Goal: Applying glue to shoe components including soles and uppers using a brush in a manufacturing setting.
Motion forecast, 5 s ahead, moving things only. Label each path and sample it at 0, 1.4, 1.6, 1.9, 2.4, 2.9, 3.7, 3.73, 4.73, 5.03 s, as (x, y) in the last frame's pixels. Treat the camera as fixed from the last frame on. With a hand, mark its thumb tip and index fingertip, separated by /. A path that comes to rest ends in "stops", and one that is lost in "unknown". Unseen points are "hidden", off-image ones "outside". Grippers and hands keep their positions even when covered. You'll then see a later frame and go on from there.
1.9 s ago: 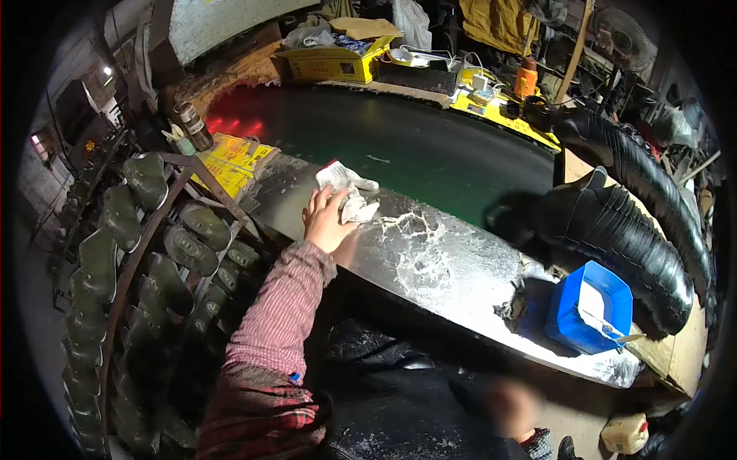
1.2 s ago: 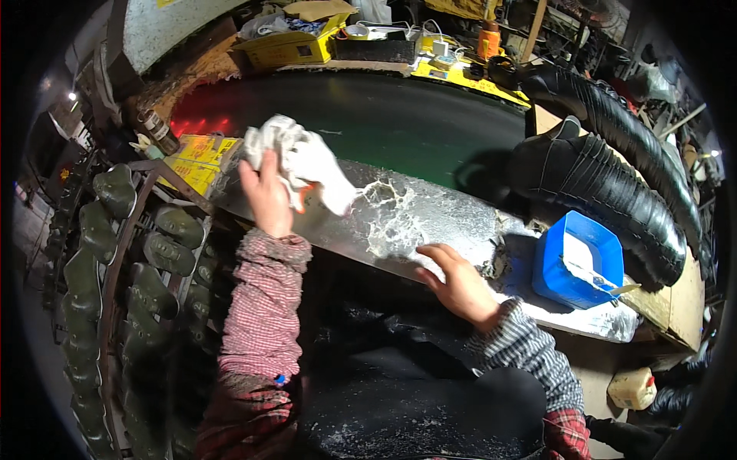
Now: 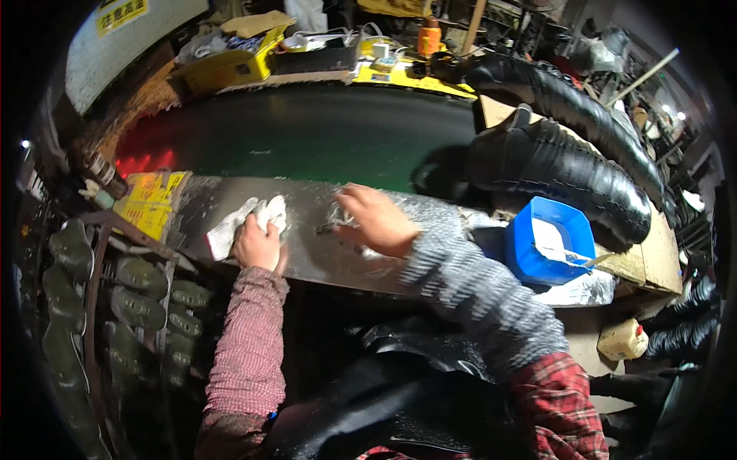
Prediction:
dried glue film: (359, 233) (438, 251) (447, 238) (467, 228) (408, 225) (550, 373) (462, 238) (462, 238) (496, 258) (445, 197)
right hand: (341, 230)/(342, 196) (478, 254)/(482, 271) (561, 213)/(546, 225) (609, 208)/(584, 197) (397, 242)/(403, 235) (561, 374)/(557, 370) (462, 249)/(468, 237) (461, 252)/(466, 241) (505, 268)/(514, 245) (449, 208)/(451, 208)

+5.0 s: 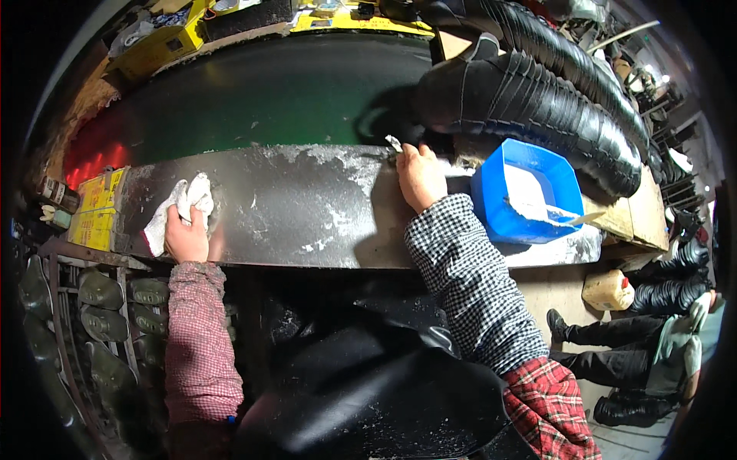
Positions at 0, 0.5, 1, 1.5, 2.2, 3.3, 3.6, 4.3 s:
white work glove with orange cuff: (198, 194) (196, 194) (196, 194) (199, 191) (207, 241) (279, 274) (236, 190) (262, 192)
white work glove with maroon cuff: (161, 224) (161, 222) (161, 224) (162, 222) (204, 270) (290, 304) (258, 244) (259, 228)
dried glue film: (395, 146) (404, 164) (367, 199) (372, 206) (485, 306) (535, 308) (506, 292) hidden
left hand: (192, 205)/(183, 204) (192, 206)/(181, 205) (191, 207)/(181, 207) (194, 204)/(183, 202) (194, 256)/(187, 241) (240, 266)/(242, 265) (213, 182)/(202, 183) (251, 196)/(242, 195)
right hand: (401, 158)/(405, 157) (399, 171)/(406, 165) (376, 211)/(375, 190) (383, 213)/(373, 197) (486, 312)/(482, 307) (544, 306)/(539, 297) (511, 289)/(507, 287) (479, 273)/(480, 274)

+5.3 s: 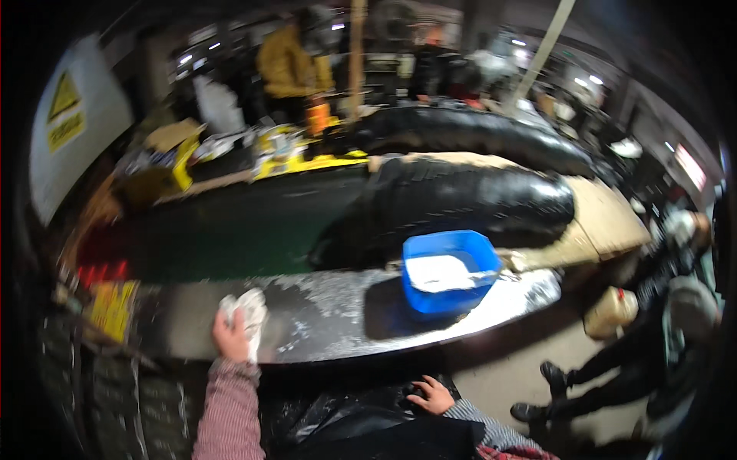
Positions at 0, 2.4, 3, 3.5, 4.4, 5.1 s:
white work glove with orange cuff: (250, 308) (324, 340) (301, 289) (303, 325) (304, 329) (331, 347)
white work glove with maroon cuff: (251, 336) (304, 358) (220, 298) (218, 325) stops
left hand: (239, 311)/(233, 310) (265, 314)/(295, 309) (223, 285)/(212, 282) (273, 321)/(283, 307) (283, 322)/(283, 310) (334, 352)/(329, 347)
right hand: (411, 397)/(415, 383) (333, 336)/(326, 328) (320, 338)/(312, 314) (332, 344)/(321, 312) (312, 344)/(318, 299) (335, 342)/(327, 327)

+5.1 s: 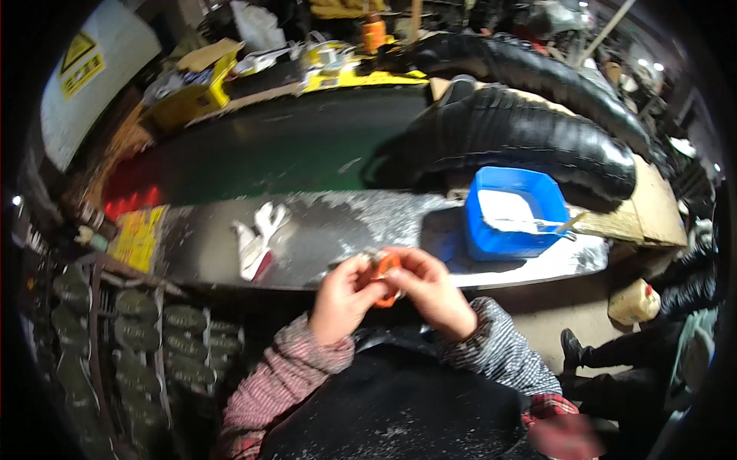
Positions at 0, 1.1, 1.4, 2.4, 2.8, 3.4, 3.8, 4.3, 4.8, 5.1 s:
white work glove with orange cuff: (383, 277) (386, 241) (397, 224) hidden hidden hidden hidden hidden hidden hidden
white work glove with maroon cuff: (257, 244) (257, 244) (257, 244) (257, 244) (257, 244) (241, 222) (329, 262) (352, 267) (370, 267) (389, 252)
left hand: (386, 284)/(382, 277) (422, 279)/(428, 266) (372, 274)/(370, 269) (402, 299)/(391, 296) (323, 270)/(321, 259) (241, 209)/(237, 202) (290, 242)/(301, 234) (349, 271)/(349, 258) (351, 245)/(365, 242) (372, 256)/(373, 250)
right hand: (390, 272)/(381, 253) (367, 246)/(350, 216) (430, 161)/(342, 187) (418, 189)/(365, 149) (363, 243)/(356, 246) (371, 285)/(368, 276) (348, 286)/(346, 247) (397, 290)/(407, 251) (384, 237)/(387, 237) (381, 191)/(380, 188)

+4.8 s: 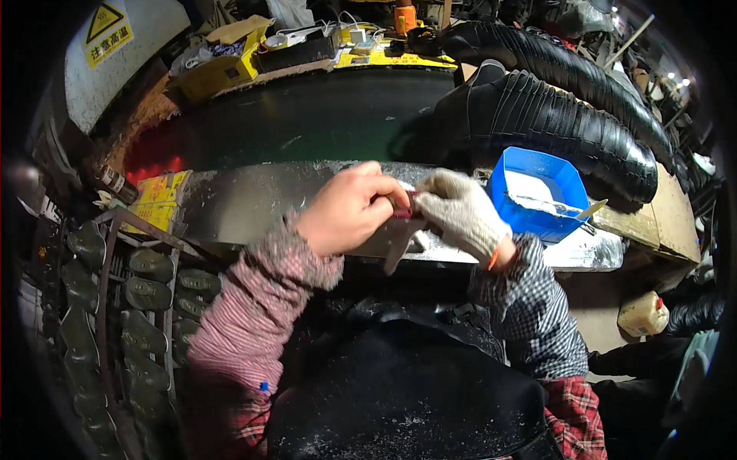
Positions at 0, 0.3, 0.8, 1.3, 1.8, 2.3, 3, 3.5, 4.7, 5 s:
white work glove with maroon cuff: (402, 228) (424, 213) (347, 138) (351, 163) (361, 147) (411, 168) (384, 153) hidden hidden hidden
black leather shoe upper: hidden hidden hidden hidden hidden hidden hidden (502, 106) (444, 128) (429, 167)
stack of black shoe uppers: (547, 124) (547, 124) (547, 124) (547, 124) (547, 124) (547, 124) (547, 124) (547, 124) (546, 145) (549, 134)
left hand: (385, 204)/(399, 202) (406, 214)/(407, 209) (358, 136)/(368, 106) (384, 146)/(387, 143) (318, 86)/(381, 70) (391, 115)/(412, 109) (410, 113)/(365, 76) (459, 138)/(441, 91) (439, 115)/(448, 129) (419, 143)/(407, 158)
right hand: (418, 201)/(419, 203) (419, 155)/(418, 154) (370, 223)/(375, 200) (359, 247)/(363, 234) (372, 235)/(385, 224) (392, 236)/(402, 217) (383, 239)/(386, 229) (421, 271)/(428, 269) (625, 173)/(635, 162) (620, 213)/(627, 203)

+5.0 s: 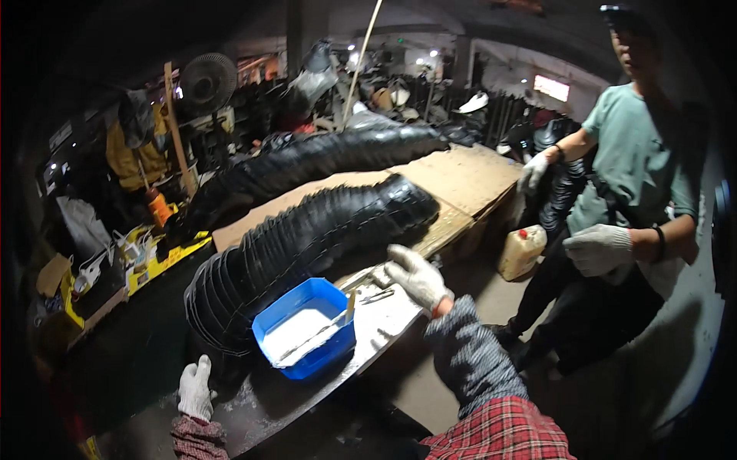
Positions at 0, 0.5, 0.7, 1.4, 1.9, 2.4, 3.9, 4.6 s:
wooden-handled glue brush: (349, 309) (349, 309) (349, 309) (346, 312) (336, 325) (329, 321) outside (250, 449)
black leather shoe upper: (221, 368) (171, 393) (136, 407) (181, 431) (157, 435) (214, 456) (207, 423) (183, 422)
left hand: (201, 356)/(204, 370) (167, 393)/(162, 384) (149, 433)/(146, 431) (180, 448)/(154, 423) (168, 459)/(165, 453) outside/(223, 459) outside/(243, 457) (201, 449)/(188, 436)
right hand: (385, 268)/(389, 249) (351, 343)/(349, 325) (368, 324)/(372, 305) (351, 284)/(365, 284) (343, 313)/(350, 315) (344, 308)/(343, 305) outside outside/(259, 451)

